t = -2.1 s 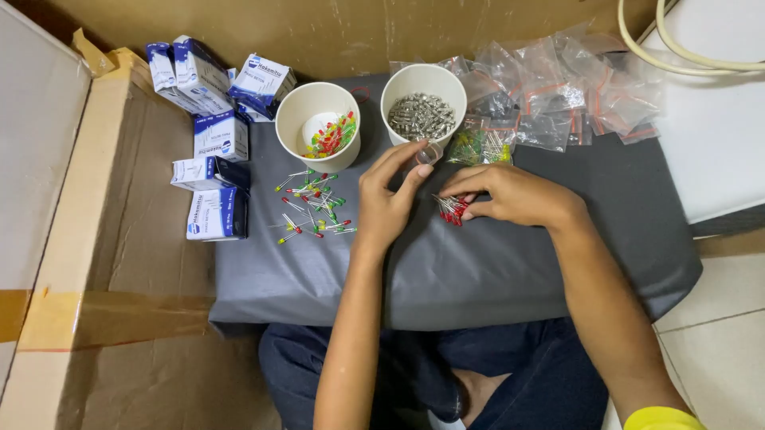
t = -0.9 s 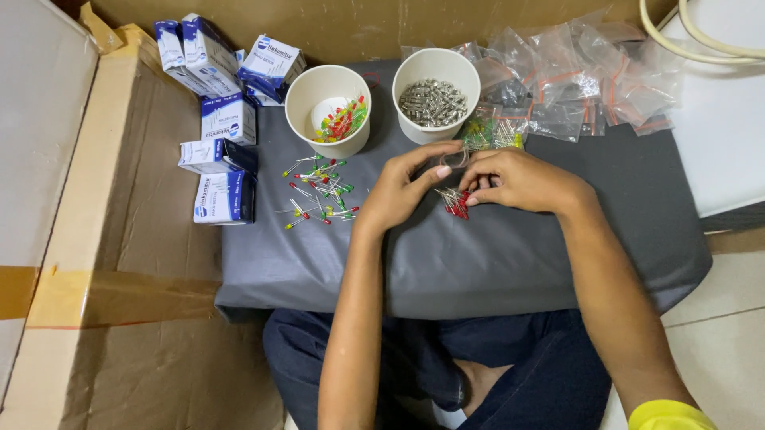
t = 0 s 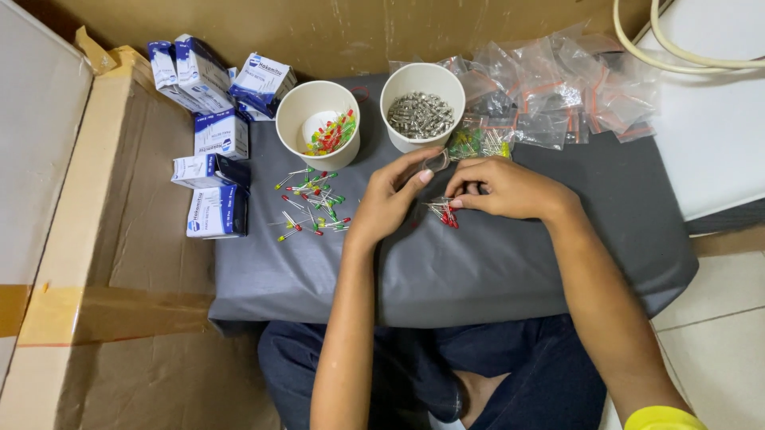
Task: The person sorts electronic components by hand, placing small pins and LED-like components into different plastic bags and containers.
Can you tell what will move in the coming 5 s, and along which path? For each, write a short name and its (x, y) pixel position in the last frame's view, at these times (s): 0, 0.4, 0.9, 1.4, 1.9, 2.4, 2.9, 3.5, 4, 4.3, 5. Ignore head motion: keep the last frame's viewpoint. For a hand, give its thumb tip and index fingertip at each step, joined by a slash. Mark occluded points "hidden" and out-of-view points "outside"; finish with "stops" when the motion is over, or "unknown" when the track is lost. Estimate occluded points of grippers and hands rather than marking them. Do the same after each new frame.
red LED: hidden hidden (449, 208) (457, 182) (454, 161) hidden hidden hidden hidden hidden hidden
right hand: (458, 203)/(452, 198) (456, 208)/(450, 199) (458, 206)/(457, 203) (465, 163)/(470, 162) (468, 148)/(475, 146) (470, 150)/(470, 150) (467, 207)/(461, 197) (463, 200)/(463, 200) (453, 209)/(451, 196) (454, 206)/(450, 199) (453, 213)/(453, 207)

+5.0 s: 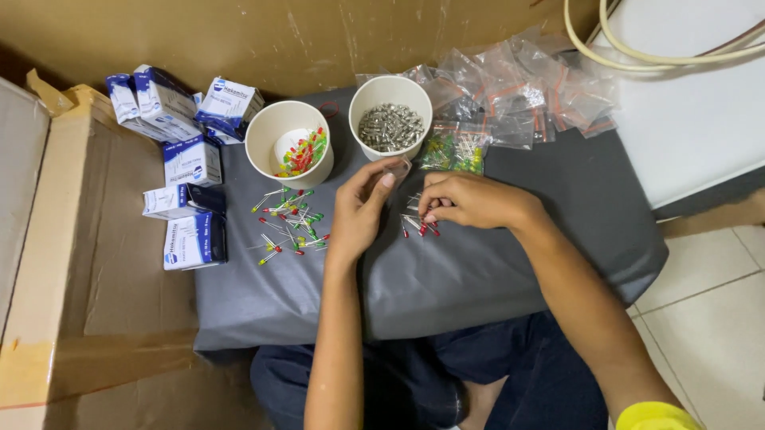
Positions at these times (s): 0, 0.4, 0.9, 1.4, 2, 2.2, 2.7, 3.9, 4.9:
small clear zip bag: (396, 172) (400, 176) (402, 176) (412, 180) (401, 193) (403, 194) (387, 177) (414, 173) (398, 168)
red LED: (426, 217) (421, 210) (420, 199) (421, 170) hidden hidden hidden hidden hidden
red LED: hidden hidden hidden hidden hidden hidden (425, 193) (429, 163) hidden
left hand: (391, 176)/(399, 158) (399, 182)/(404, 161) (402, 183)/(405, 161) (413, 194)/(411, 166) (396, 192)/(399, 165) (396, 194)/(399, 167) (378, 175)/(386, 152) (401, 178)/(416, 160) (390, 172)/(402, 152)
right hand: (429, 223)/(428, 217) (426, 208)/(426, 207) (430, 201)/(423, 199) (428, 172)/(431, 164) (435, 184)/(427, 174) (435, 199)/(428, 191) (437, 183)/(436, 187) (434, 154)/(431, 156) (433, 160)/(426, 154)

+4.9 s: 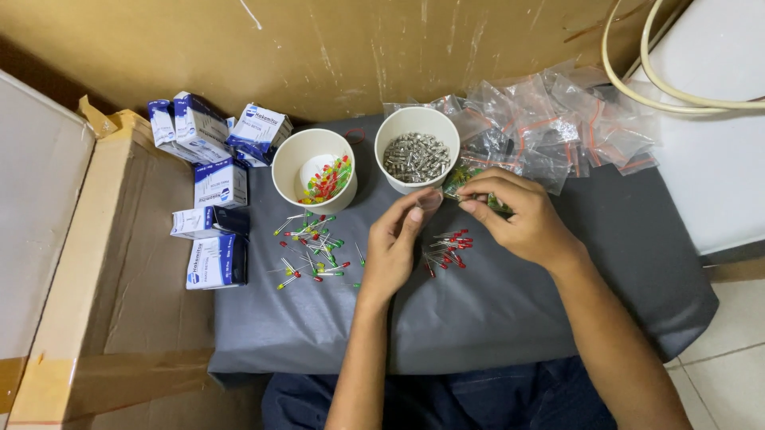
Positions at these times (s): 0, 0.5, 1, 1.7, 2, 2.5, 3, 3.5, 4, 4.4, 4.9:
small clear zip bag: (428, 204) (430, 206) (433, 212) (437, 212) (442, 213) (444, 212) (436, 211) (429, 208) stops
red LED: hidden (455, 239) (455, 228) (462, 198) (461, 198) (457, 203) hidden hidden hidden hidden hidden
left hand: (420, 208)/(433, 188) (420, 209)/(434, 191) (423, 212)/(438, 196) (429, 216)/(441, 195) (434, 221)/(446, 197) (436, 221)/(446, 199) (429, 217)/(439, 195) (422, 213)/(433, 192) stops
right hand: (465, 200)/(458, 193) (470, 232)/(466, 232) (472, 230)/(464, 230) (478, 194)/(470, 194) (475, 191)/(467, 189) (469, 196)/(461, 197) (469, 203)/(466, 195) (471, 259)/(462, 240) (467, 244)/(464, 238) stops

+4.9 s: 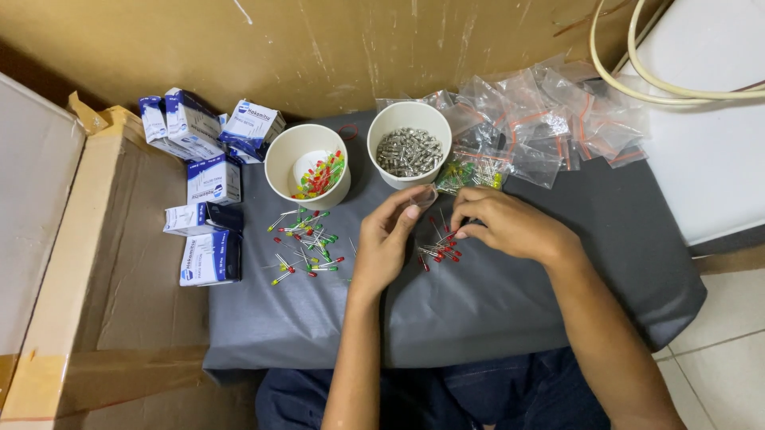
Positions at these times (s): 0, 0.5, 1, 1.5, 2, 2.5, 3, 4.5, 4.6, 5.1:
small clear zip bag: (423, 199) (424, 199) (439, 208) (439, 207) (419, 199) (417, 196) (417, 196) (430, 206) (433, 207) (437, 210)
red LED: (451, 235) (446, 207) (460, 187) (450, 192) hidden hidden hidden hidden hidden hidden
red LED: hidden hidden hidden hidden (445, 232) (445, 232) (445, 232) (448, 208) stops
left hand: (418, 207)/(427, 185) (420, 208)/(426, 186) (434, 218)/(441, 197) (434, 220)/(442, 198) (412, 206)/(425, 187) (410, 204)/(421, 186) (411, 204)/(420, 187) (428, 217)/(432, 193) (432, 221)/(433, 196) (439, 226)/(439, 201)
right hand: (461, 233)/(459, 232) (459, 200)/(454, 201) (472, 179)/(467, 181) (463, 194)/(457, 186) (450, 229)/(447, 217) (450, 226)/(445, 212) (456, 222)/(448, 221) (460, 203)/(458, 202) (460, 199)/(458, 199) (454, 205)/(455, 199)

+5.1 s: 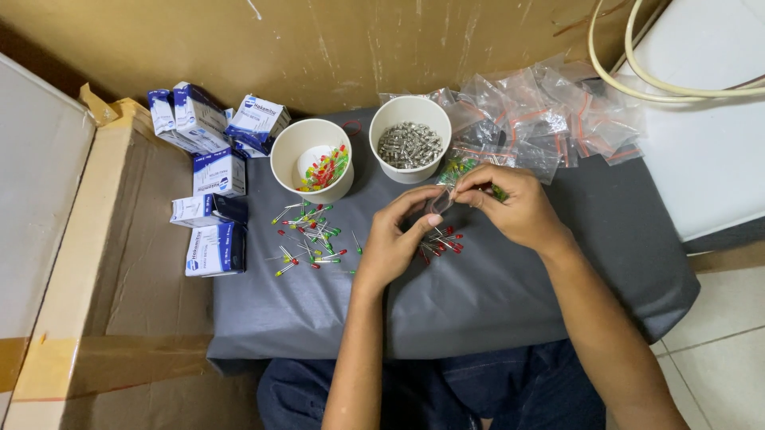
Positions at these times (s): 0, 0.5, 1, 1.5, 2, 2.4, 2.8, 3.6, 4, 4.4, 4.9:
small clear zip bag: (440, 203) (422, 191) (422, 191) (423, 191) (434, 199) (439, 203) (438, 203) (415, 187) (413, 186) (424, 191) (428, 195)
red LED: hidden (440, 232) (449, 232) (440, 213) (451, 187) (455, 189) (454, 187) hidden hidden hidden hidden
red LED: hidden hidden hidden hidden hidden hidden hidden hidden hidden (431, 205) (457, 174)
left hand: (442, 219)/(442, 194) (424, 202)/(426, 181) (424, 200)/(424, 179) (425, 201)/(424, 180) (440, 212)/(435, 188) (445, 219)/(440, 192) (443, 217)/(439, 192) (419, 197)/(417, 178) (417, 198)/(414, 177) (430, 204)/(425, 182) (433, 207)/(431, 186)
right hand: (457, 198)/(458, 192) (451, 233)/(446, 226) (452, 225)/(453, 226) (453, 209)/(449, 209) (460, 185)/(461, 184) (457, 189)/(460, 184) (461, 184)/(464, 183) (445, 213)/(438, 207) (433, 222)/(429, 216) (438, 210)/(433, 205) (467, 171)/(459, 167)

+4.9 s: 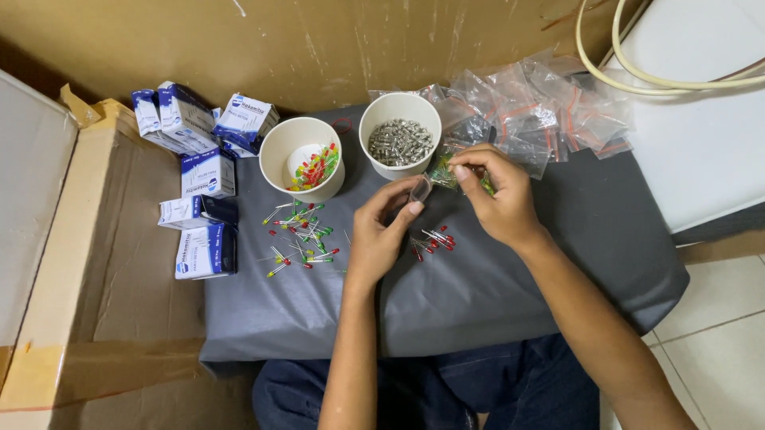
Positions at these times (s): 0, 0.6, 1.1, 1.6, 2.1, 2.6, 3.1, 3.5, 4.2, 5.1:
red LED: (448, 171) (442, 182) (433, 186) hidden hidden hidden hidden hidden hidden hidden
red LED: hidden hidden hidden (441, 229) (442, 231) (437, 200) (440, 184) (437, 185) hidden hidden
left hand: (425, 204)/(422, 183) (434, 212)/(431, 190) (432, 210)/(429, 189) (410, 197)/(420, 180) (399, 192)/(416, 174) (402, 193)/(419, 174) (426, 209)/(432, 189) (426, 210)/(430, 191) (425, 205)/(431, 186) (416, 198)/(422, 178)
right hand: (458, 168)/(450, 163) (449, 175)/(445, 173) (440, 181)/(437, 180) (445, 196)/(437, 186) (450, 229)/(448, 226) (445, 194)/(445, 194) (451, 178)/(451, 178) (448, 180)/(446, 180) (447, 187)/(446, 180) (452, 223)/(453, 220)

